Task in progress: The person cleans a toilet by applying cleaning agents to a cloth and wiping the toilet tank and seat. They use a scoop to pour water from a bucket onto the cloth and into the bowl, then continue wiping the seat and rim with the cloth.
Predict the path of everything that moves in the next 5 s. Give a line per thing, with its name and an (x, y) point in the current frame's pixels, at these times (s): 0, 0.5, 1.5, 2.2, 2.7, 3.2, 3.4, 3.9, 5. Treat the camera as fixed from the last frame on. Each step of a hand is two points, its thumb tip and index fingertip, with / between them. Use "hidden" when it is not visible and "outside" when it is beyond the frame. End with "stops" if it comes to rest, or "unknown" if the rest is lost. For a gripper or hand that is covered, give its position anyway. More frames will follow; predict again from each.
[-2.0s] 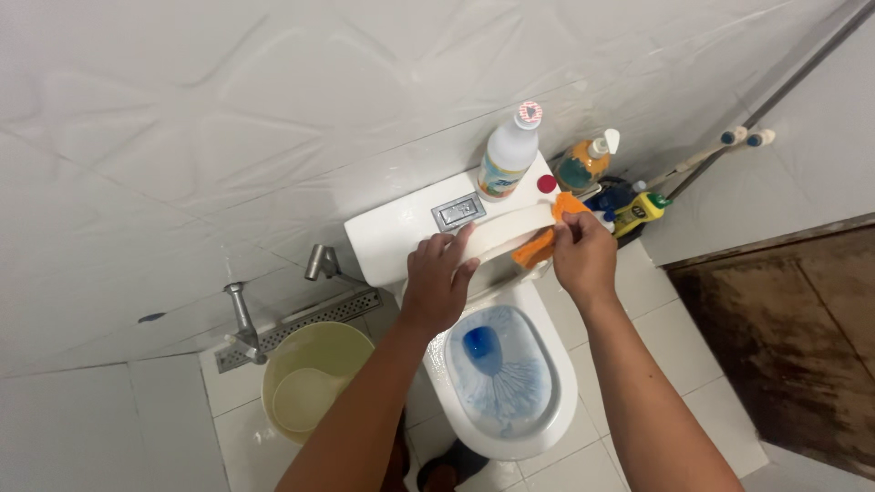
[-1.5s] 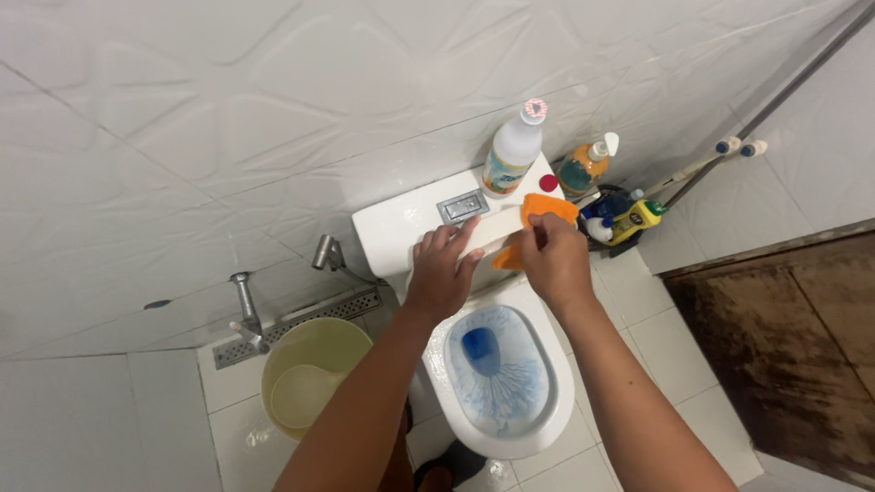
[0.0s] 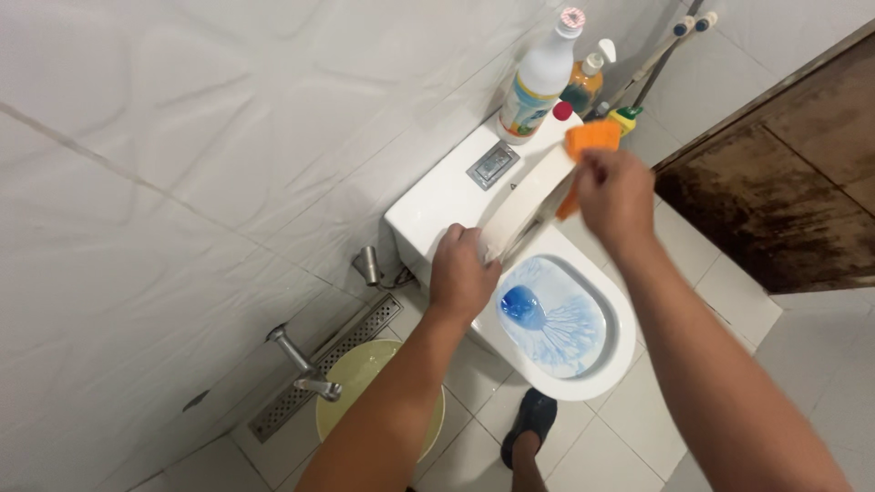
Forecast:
orange cleaning cloth: (588, 148) (564, 139) (528, 151) (537, 132) (537, 132) (553, 118) (536, 135) (532, 150) (562, 112)
left hand: (495, 260)/(481, 234) (522, 219)/(500, 184) (517, 207)/(493, 184) (519, 203)/(495, 182) (520, 204)/(494, 185) (517, 206)/(490, 188) (515, 208)/(488, 188) stops
right hand: (577, 168)/(576, 154) (555, 169)/(555, 148) (540, 177)/(525, 169) (543, 167)/(531, 157) (548, 161)/(533, 153) (560, 143)/(556, 142) (538, 165)/(530, 160) (523, 192)/(511, 174) (556, 123)/(552, 121)

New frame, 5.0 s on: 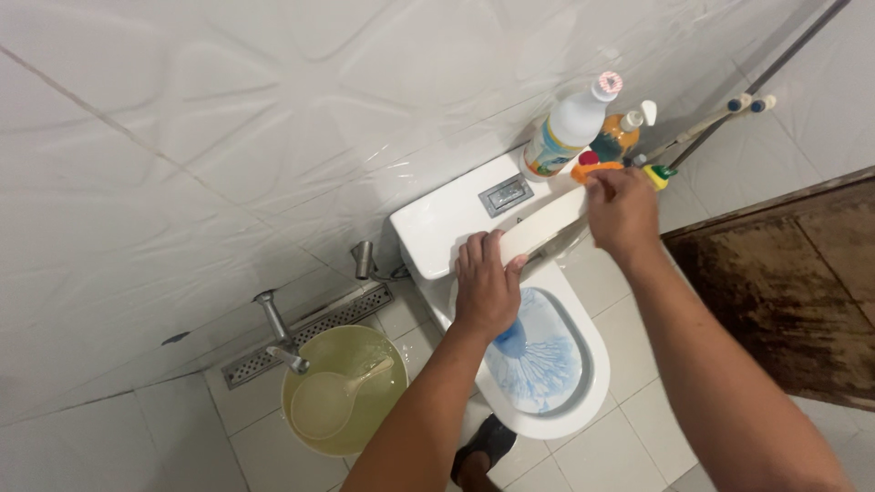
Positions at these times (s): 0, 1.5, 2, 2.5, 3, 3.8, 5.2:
orange cleaning cloth: (595, 174) (603, 173) (604, 175) (623, 179) (632, 170) (623, 166) (630, 202)
left hand: (520, 259)/(499, 232) (567, 223)/(550, 205) (560, 229)/(546, 219) (571, 212)/(545, 211) (594, 207)/(575, 202) (585, 202)/(558, 202) (582, 203)/(556, 202)
right hand: (586, 183)/(583, 180) (606, 196)/(598, 187) (625, 195)/(615, 188) (629, 208)/(621, 199) (641, 191)/(637, 183) (630, 191)/(623, 185) (623, 183)/(614, 183)

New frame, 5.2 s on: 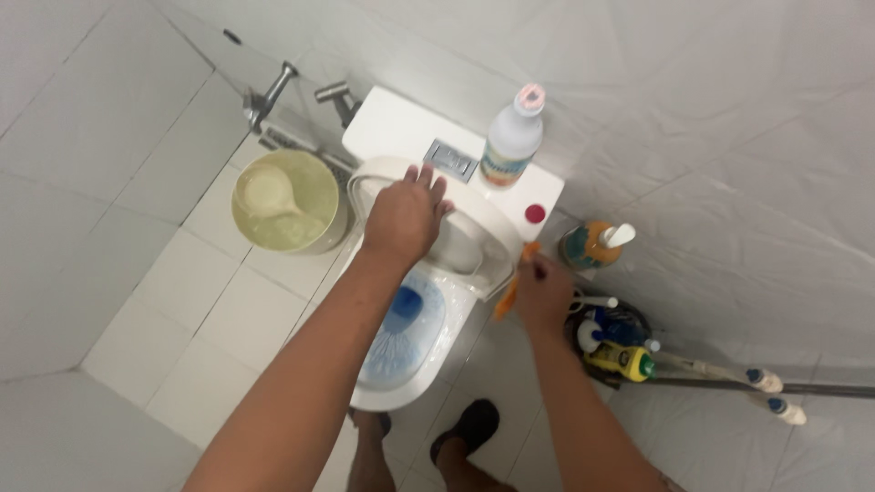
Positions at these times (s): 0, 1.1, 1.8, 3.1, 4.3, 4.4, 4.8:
orange cleaning cloth: (515, 280) (499, 270) (477, 251) (497, 249) (490, 212) (488, 236) (493, 225)
left hand: (447, 205)/(435, 186) (446, 205)/(434, 188) (445, 206)/(434, 188) (406, 191)/(402, 177) (395, 174)/(405, 152) stops
right hand: (523, 256)/(524, 256) (514, 255)/(518, 259) (490, 239)/(495, 245) (504, 248)/(517, 244) (487, 219)/(485, 224) (511, 240)/(504, 240) (497, 227)/(489, 234)

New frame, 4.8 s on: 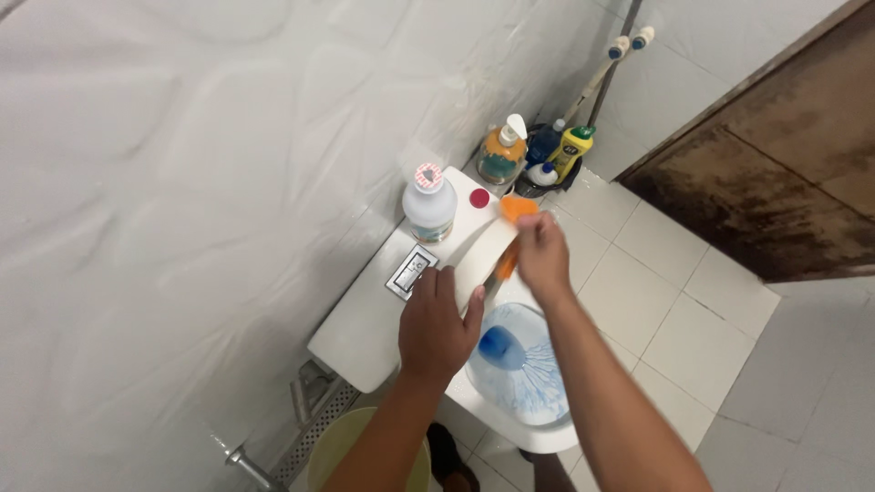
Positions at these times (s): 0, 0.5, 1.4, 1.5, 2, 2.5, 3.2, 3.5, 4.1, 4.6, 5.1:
orange cleaning cloth: (515, 219) (513, 222) (518, 229) (525, 228) (509, 228) (504, 237) (511, 223) (512, 220) (500, 241) (521, 231) (480, 284)
left hand: (480, 289)/(453, 275) (480, 288)/(452, 273) (485, 293)/(458, 281) (484, 292)/(457, 280) (485, 294)/(458, 282) (486, 293)/(459, 284) (487, 289)/(460, 279) (484, 291)/(458, 279) (451, 346)/(421, 319) (458, 349)/(432, 327) (463, 344)/(431, 320)
right hand: (522, 215)/(520, 226) (521, 223)/(514, 232) (534, 209)/(527, 218) (540, 208)/(531, 216) (509, 242)/(511, 245) (500, 254)/(503, 256) (507, 236)/(507, 240) (514, 216)/(516, 223) (491, 264)/(499, 260) (518, 241)/(523, 242) (468, 313)/(469, 302)

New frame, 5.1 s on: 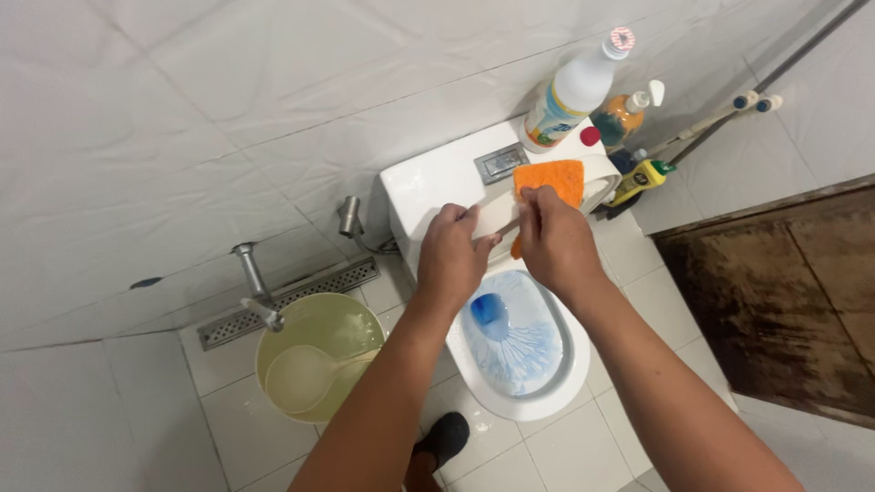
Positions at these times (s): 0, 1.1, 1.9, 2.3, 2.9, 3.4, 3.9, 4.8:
orange cleaning cloth: (548, 186) (528, 181) (490, 196) (454, 203) (471, 181) (489, 166) (462, 196) (450, 218)
left hand: (499, 239)/(478, 206) (572, 216)/(550, 178) (522, 194)/(488, 196) (472, 204)/(462, 200) (490, 184)/(485, 178) (517, 170)/(518, 165) (466, 202)/(459, 203) (428, 220)/(430, 218)
right hand: (524, 207)/(527, 201) (556, 176)/(565, 183) (571, 169)/(547, 143) (542, 173)/(507, 159) (544, 159)/(510, 151) (544, 156)/(508, 148) (547, 163)/(511, 155) (541, 160)/(505, 153)

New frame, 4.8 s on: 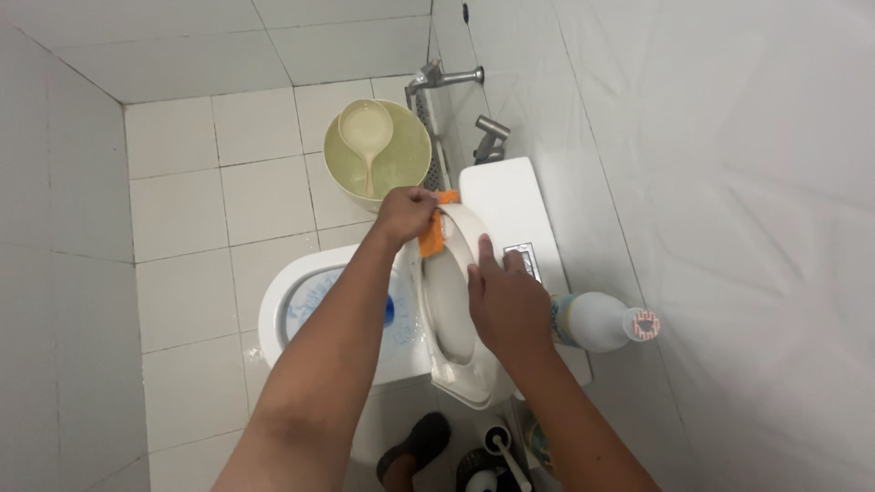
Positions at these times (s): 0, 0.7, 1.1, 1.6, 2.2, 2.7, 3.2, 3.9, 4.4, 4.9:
orange cleaning cloth: (436, 224) (445, 223) (429, 204) (432, 204) (452, 230) (459, 242) (434, 212) (453, 257) (471, 333) (476, 334)
left hand: (436, 198)/(438, 205) (440, 193)/(441, 198) (443, 220)/(432, 217) (450, 226)/(453, 228) (461, 252)/(463, 252) (473, 276)/(474, 276) (449, 229)/(453, 227) (472, 284)/(472, 293) (476, 358)/(479, 354) (479, 362)/(480, 357)

